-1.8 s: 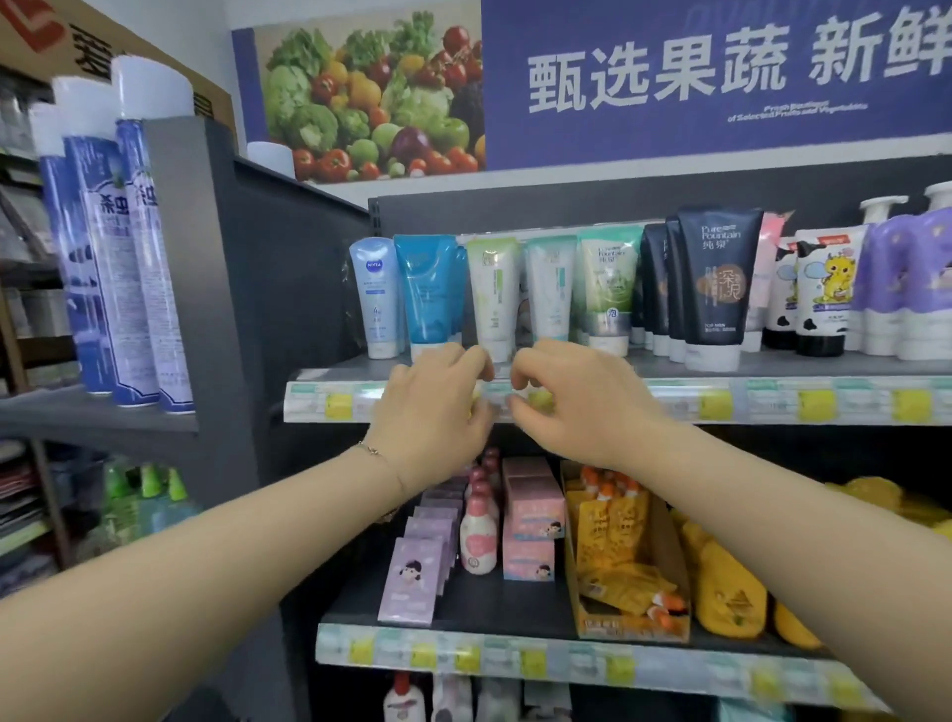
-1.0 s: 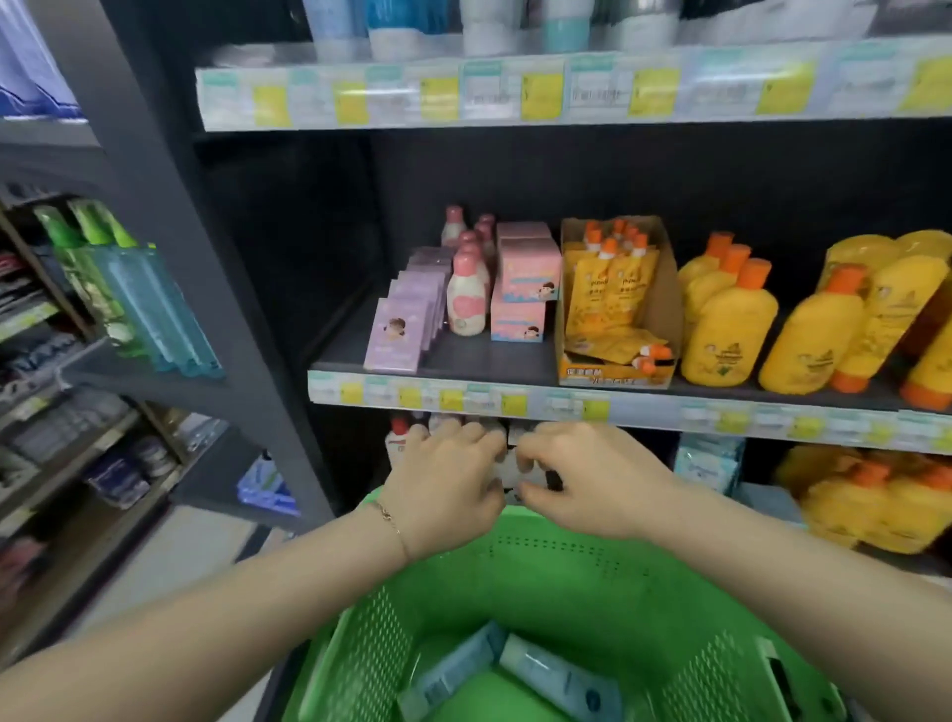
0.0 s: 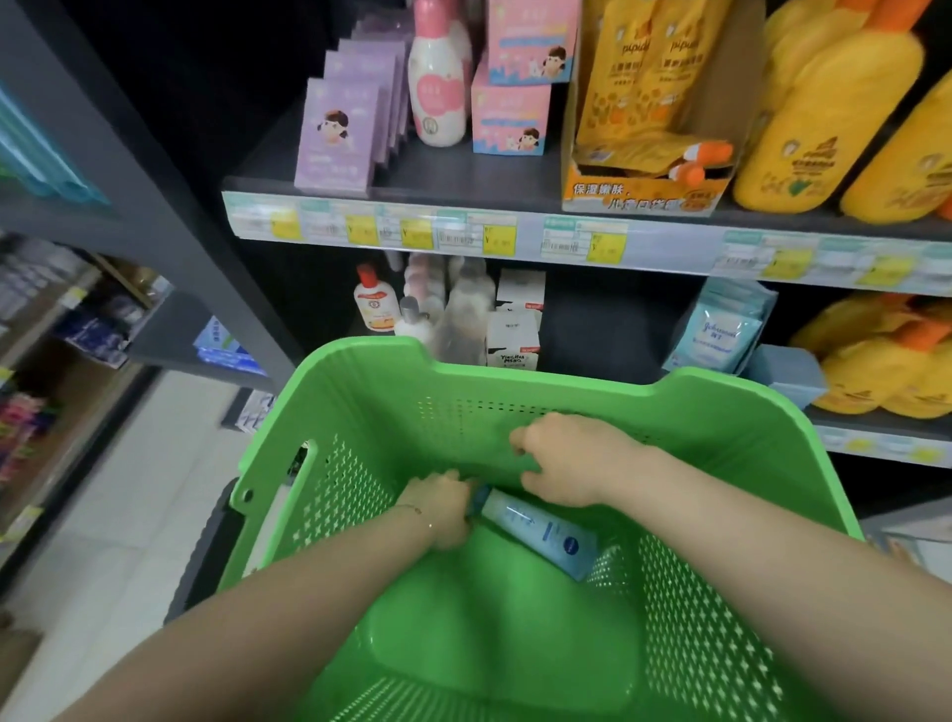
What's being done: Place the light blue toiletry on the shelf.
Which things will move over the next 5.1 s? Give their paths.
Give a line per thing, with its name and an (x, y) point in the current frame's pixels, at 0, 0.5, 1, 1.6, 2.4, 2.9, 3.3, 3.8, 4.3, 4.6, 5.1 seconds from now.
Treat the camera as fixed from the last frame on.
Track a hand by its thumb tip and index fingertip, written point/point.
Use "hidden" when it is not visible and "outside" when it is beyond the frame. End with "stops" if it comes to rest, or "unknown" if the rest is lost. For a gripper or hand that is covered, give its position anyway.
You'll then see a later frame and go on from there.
light blue Nivea tube: (476, 500) (447, 515) (453, 515) (492, 525) (513, 452) (478, 416) (459, 282) (443, 56) outside hidden hidden
left hand: (467, 516)/(471, 491) (423, 561)/(433, 527) (432, 558)/(467, 514) (490, 517)/(499, 520) (512, 504)/(496, 421) (493, 428)/(497, 366) (460, 287)/(489, 246) outside outside unknown
right hand: (525, 470)/(520, 453) (515, 475)/(517, 462) (516, 473)/(514, 464) (535, 470)/(535, 455) (514, 418)/(534, 436) (510, 295)/(535, 373) (488, 343)/(481, 310) (471, 160)/(478, 120) outside unknown

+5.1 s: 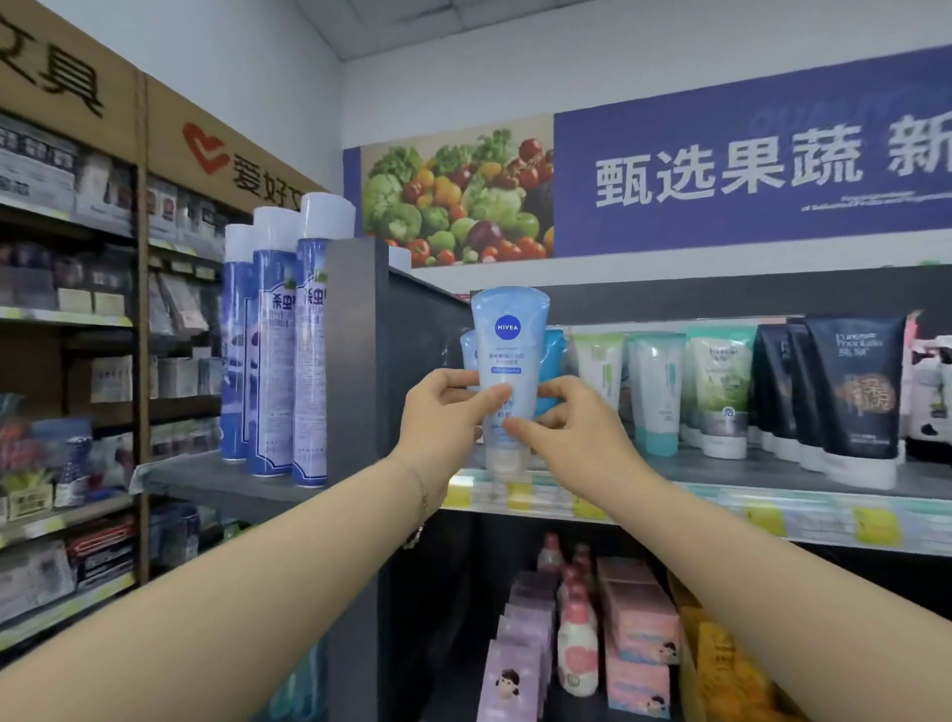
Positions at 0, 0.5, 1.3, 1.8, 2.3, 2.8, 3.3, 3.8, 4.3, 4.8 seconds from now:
light blue Nivea tube: (509, 380) (477, 363) (480, 385) stops
left hand: (508, 387)/(488, 379) (473, 365)/(460, 363) (476, 395)/(464, 388) (471, 410)/(461, 392) (516, 434)/(522, 417) (618, 597)/(617, 574) outside outside outside outside
right hand: (501, 414)/(524, 390) (498, 392)/(482, 366) (483, 422)/(483, 416) (483, 415)/(490, 400) (532, 427)/(540, 417) (625, 591)/(630, 578) outside outside outside outside

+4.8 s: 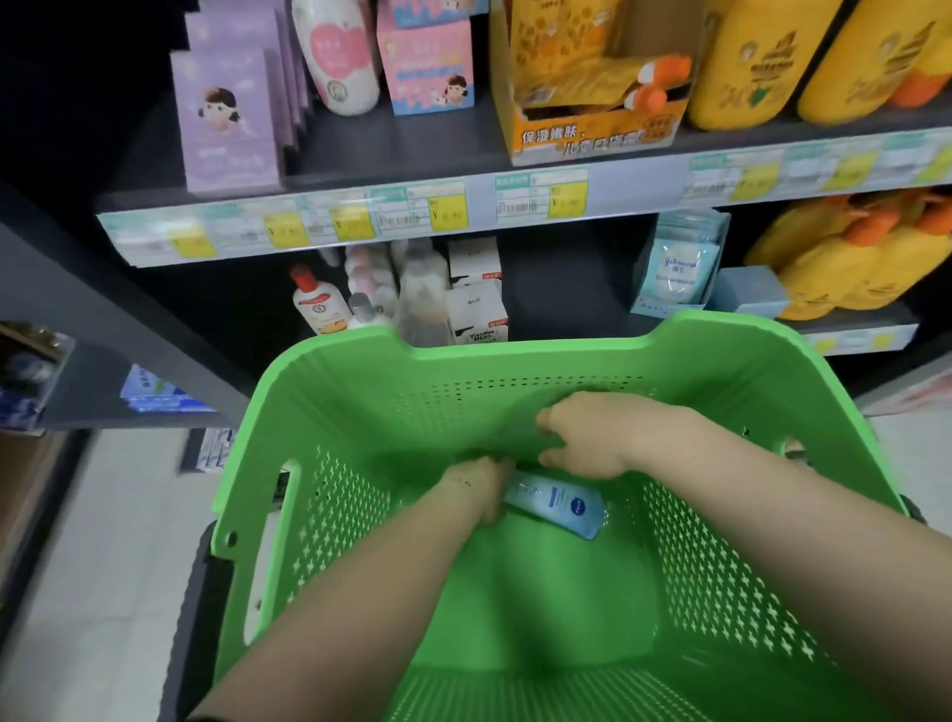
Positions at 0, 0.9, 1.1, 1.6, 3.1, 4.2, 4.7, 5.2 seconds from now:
light blue Nivea tube: (547, 500) (545, 505) (544, 510) (526, 495) (408, 350) hidden hidden hidden
left hand: (492, 501)/(505, 470) (496, 533)/(507, 493) (498, 539)/(505, 501) (466, 504)/(486, 472) (443, 392)/(451, 293) unknown
right hand: (540, 455)/(547, 437) (540, 447)/(537, 419) (538, 448)/(546, 429) (544, 478)/(551, 449) (506, 308)/(498, 242) unknown

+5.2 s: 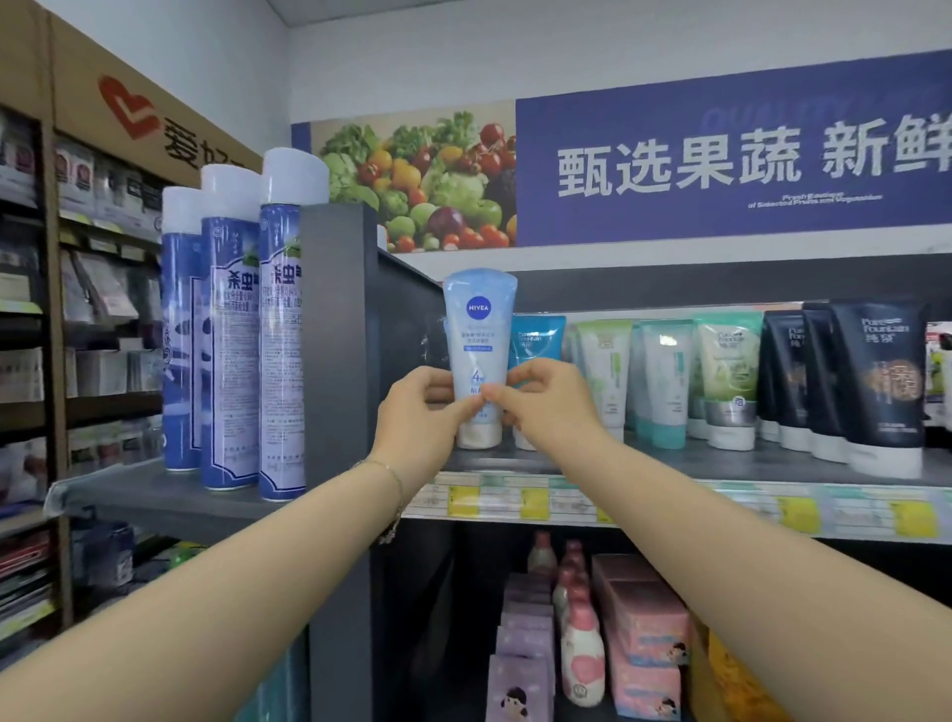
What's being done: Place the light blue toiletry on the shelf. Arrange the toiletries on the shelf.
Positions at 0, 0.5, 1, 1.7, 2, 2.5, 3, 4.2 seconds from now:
light blue Nivea tube: (479, 357) (473, 376) (469, 377) (450, 381) stops
left hand: (481, 394)/(468, 383) (469, 406)/(457, 397) (479, 423)/(460, 396) (643, 425)/(631, 407) (680, 427)/(661, 409) (727, 434)/(713, 418) (895, 421)/(878, 427) outside
right hand: (480, 385)/(500, 387) (468, 398)/(486, 399) (493, 407)/(509, 394) (668, 421)/(682, 414) (716, 424)/(730, 420) (744, 431)/(744, 420) (902, 425)/(905, 414) outside

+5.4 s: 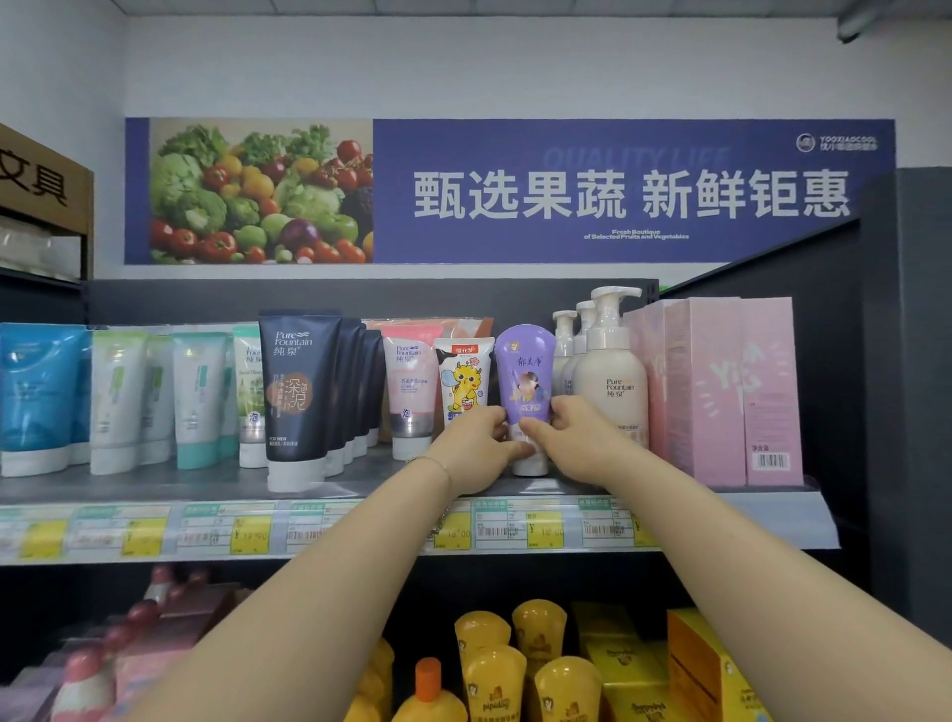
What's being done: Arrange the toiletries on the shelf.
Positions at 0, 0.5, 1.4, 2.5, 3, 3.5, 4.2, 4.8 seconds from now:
left hand: (534, 443)/(525, 433) (532, 443)/(525, 437) (531, 439)/(513, 445) (443, 457)/(456, 446) (442, 437)/(447, 424) (317, 437)/(285, 458) (297, 453)/(300, 456) (291, 458)/(307, 448)
right hand: (520, 417)/(524, 431) (524, 418)/(530, 430) (523, 426)/(538, 437) (457, 444)/(454, 429) (457, 443)/(454, 425) (361, 426)/(368, 416) (293, 423)/(316, 444) (301, 421)/(321, 443)

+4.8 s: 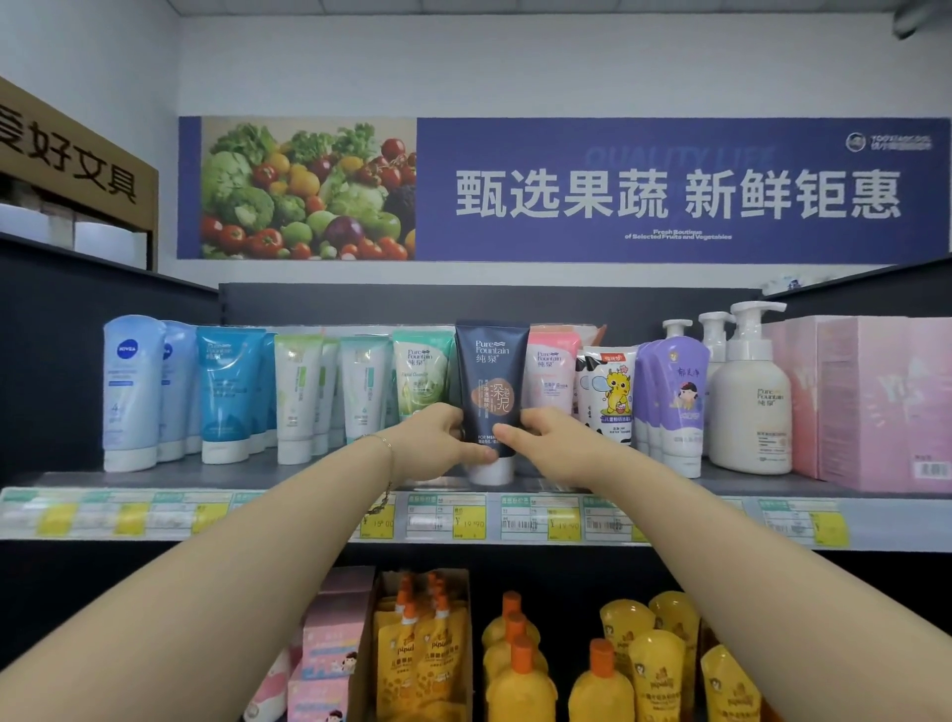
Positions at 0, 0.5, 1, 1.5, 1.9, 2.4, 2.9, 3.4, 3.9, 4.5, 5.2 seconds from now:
left hand: (511, 457)/(486, 447) (477, 450)/(448, 411) (382, 451)/(373, 459) (383, 446)/(387, 439) (389, 445)/(388, 454) (394, 449)/(412, 452) (352, 434)/(356, 435) (254, 433)/(247, 431) (278, 452)/(284, 387) (264, 447)/(269, 424) (209, 442)/(214, 426)
right hand: (493, 423)/(499, 442) (516, 406)/(524, 421) (409, 450)/(423, 461) (402, 438)/(402, 441) (401, 440)/(405, 436) (403, 443)/(394, 442) (391, 435)/(396, 437) (335, 440)/(335, 441) (305, 444)/(324, 400) (302, 423)/(300, 424) (219, 435)/(244, 383)

